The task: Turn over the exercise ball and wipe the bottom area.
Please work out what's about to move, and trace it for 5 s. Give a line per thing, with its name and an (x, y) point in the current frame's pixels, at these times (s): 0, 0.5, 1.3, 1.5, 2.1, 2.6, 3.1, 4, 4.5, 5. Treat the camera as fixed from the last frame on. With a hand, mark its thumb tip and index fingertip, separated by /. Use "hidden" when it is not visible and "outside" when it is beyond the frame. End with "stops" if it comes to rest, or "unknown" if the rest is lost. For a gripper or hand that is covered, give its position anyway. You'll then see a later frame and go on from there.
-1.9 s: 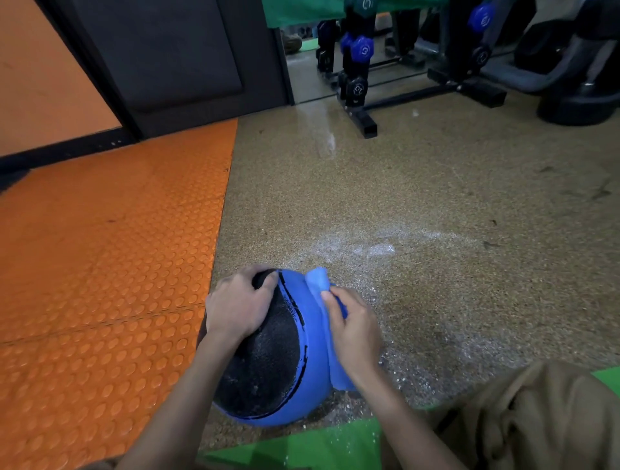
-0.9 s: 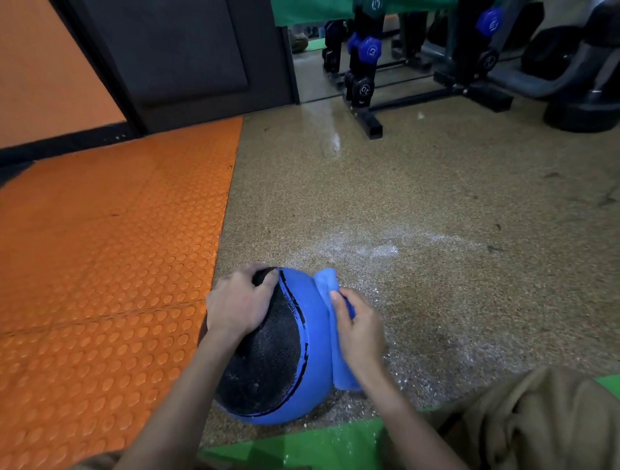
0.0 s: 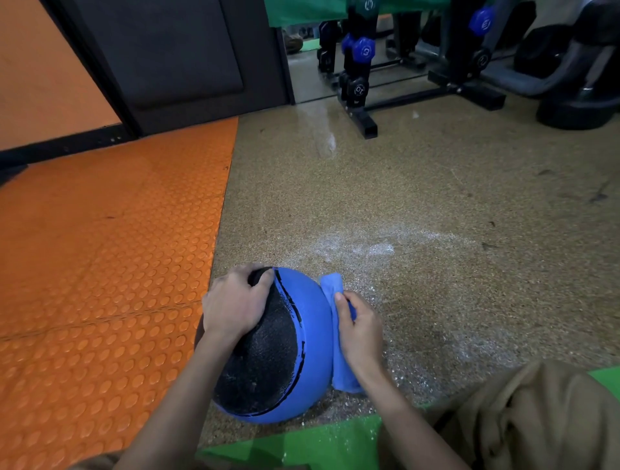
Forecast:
left hand: (269, 267)/(266, 263) (272, 265)/(268, 263) (270, 265)/(268, 262) (274, 266)/(270, 262) (278, 266)/(274, 261) (267, 265)/(265, 261) (267, 265)/(267, 261) (275, 266)/(272, 262) (272, 265)/(270, 261) (282, 264)/(279, 260)

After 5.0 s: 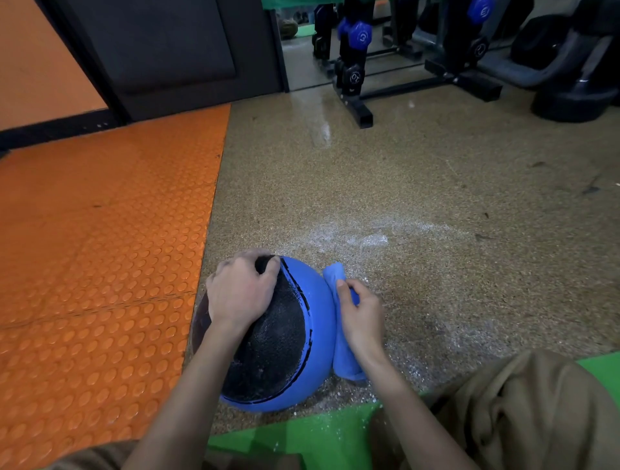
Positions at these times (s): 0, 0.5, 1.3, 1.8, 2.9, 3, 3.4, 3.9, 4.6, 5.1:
blue cloth: (342, 322) (334, 319) (331, 315) (340, 321) (345, 318) (345, 318) (346, 318) (340, 315) (339, 313) (344, 321)
right hand: (341, 280)/(334, 284) (330, 277)/(325, 277) (327, 275)/(324, 275) (337, 278)/(332, 281) (343, 276)/(337, 282) (344, 277)/(337, 282) (345, 276)/(339, 280) (335, 274)/(332, 274) (335, 273)/(332, 274) (342, 277)/(338, 282)

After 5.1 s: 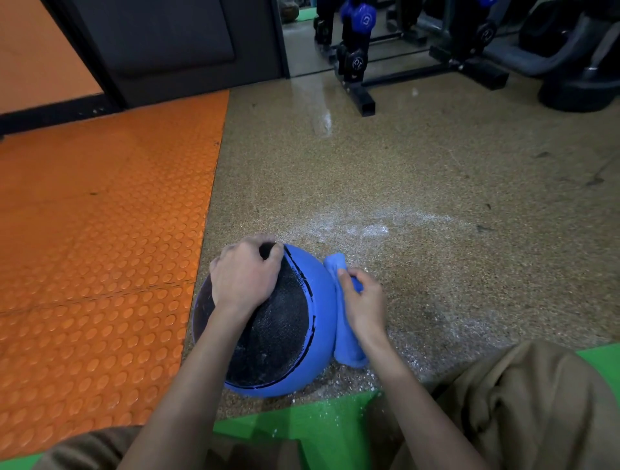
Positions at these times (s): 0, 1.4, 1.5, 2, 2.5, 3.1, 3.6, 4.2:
blue cloth: (344, 310) (337, 304) (338, 306) (347, 312) (347, 312) (342, 305) (330, 301) (327, 303)
right hand: (342, 267)/(338, 271) (327, 263)/(328, 261) (335, 264)/(333, 266) (347, 268)/(342, 275) (348, 270)/(340, 277) (337, 264)/(334, 265) (321, 263)/(321, 259) (318, 266)/(320, 260)

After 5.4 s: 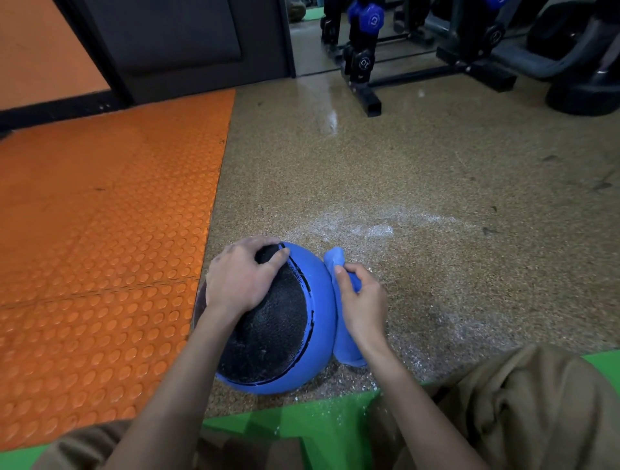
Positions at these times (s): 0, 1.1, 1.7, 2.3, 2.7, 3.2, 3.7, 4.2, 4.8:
blue and black medicine ball: (265, 317) (266, 316) (267, 316) (275, 314) (265, 309) (276, 296) (282, 286) (282, 287) (287, 290)
blue cloth: (342, 306) (342, 302) (343, 304) (350, 312) (313, 286) (337, 294) (342, 286) (331, 267) (321, 273)
left hand: (286, 243)/(280, 236) (277, 241)/(276, 235) (277, 241)/(276, 235) (286, 240)/(284, 235) (272, 232)/(273, 232) (299, 232)/(284, 221) (296, 214)/(285, 215) (273, 214)/(287, 215) (279, 219)/(293, 217)
right hand: (340, 266)/(337, 267) (336, 262)/(335, 265) (340, 265)/(338, 268) (350, 269)/(346, 275) (300, 273)/(303, 266) (330, 260)/(333, 257) (340, 253)/(341, 252) (315, 247)/(317, 245) (303, 242)/(305, 236)

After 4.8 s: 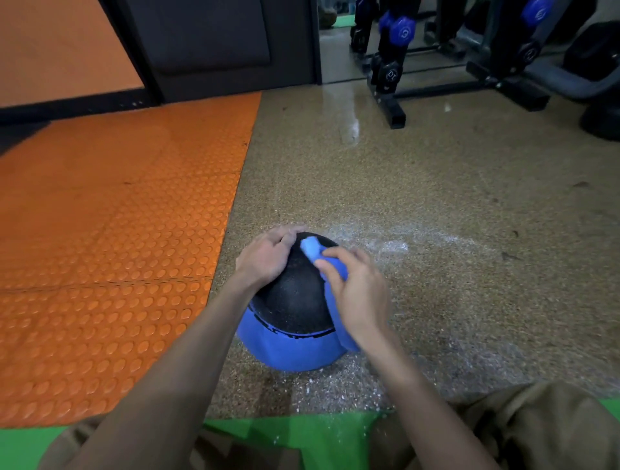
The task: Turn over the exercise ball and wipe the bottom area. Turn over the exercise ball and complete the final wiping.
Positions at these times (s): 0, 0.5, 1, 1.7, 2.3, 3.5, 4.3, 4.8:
blue and black medicine ball: (297, 301) (313, 294) (339, 285) (336, 286) (317, 294) (343, 311) (332, 300) (314, 295)
blue cloth: (332, 290) (365, 281) (382, 257) (365, 253) (375, 257) (406, 268) (344, 262) (351, 256)
left hand: (295, 231)/(309, 229) (309, 228)/(323, 222) (334, 213)/(341, 211) (326, 214)/(334, 209) (308, 219)/(315, 229) (323, 239)/(321, 228) (296, 234)/(311, 236) (263, 231)/(261, 223)
right hand: (317, 257)/(319, 251) (362, 244)/(361, 243) (374, 232)/(373, 230) (347, 217)/(349, 215) (349, 225)/(354, 224) (387, 232)/(390, 230) (328, 253)/(332, 256) (339, 217)/(342, 216)

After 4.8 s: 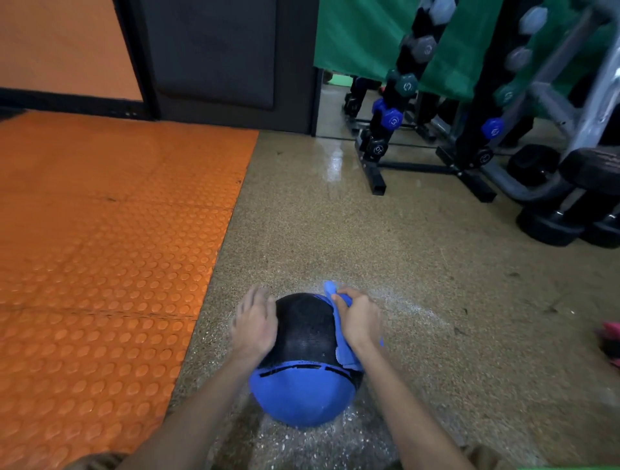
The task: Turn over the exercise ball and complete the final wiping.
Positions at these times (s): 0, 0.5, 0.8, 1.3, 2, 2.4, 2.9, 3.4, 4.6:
blue and black medicine ball: (306, 360) (281, 359) (269, 358) (272, 358) (278, 368) (268, 384) (219, 369) (227, 350) (247, 326)
blue cloth: (342, 328) (337, 355) (324, 359) (300, 359) (282, 333) (340, 359) (350, 378) (294, 361) (252, 325)
left hand: (270, 295)/(265, 284) (270, 294)/(273, 286) (238, 300)/(247, 292) (239, 306)/(241, 294) (255, 322)/(252, 305) (230, 336)/(241, 311) (195, 323)/(188, 312) (218, 293)/(204, 287) (247, 262)/(220, 272)
right hand: (336, 292)/(337, 289) (334, 317)/(334, 319) (326, 320)/(323, 322) (294, 331)/(296, 329) (274, 321)/(277, 320) (322, 322)/(325, 324) (332, 335)/(330, 340) (285, 323)/(284, 321) (255, 296)/(257, 295)

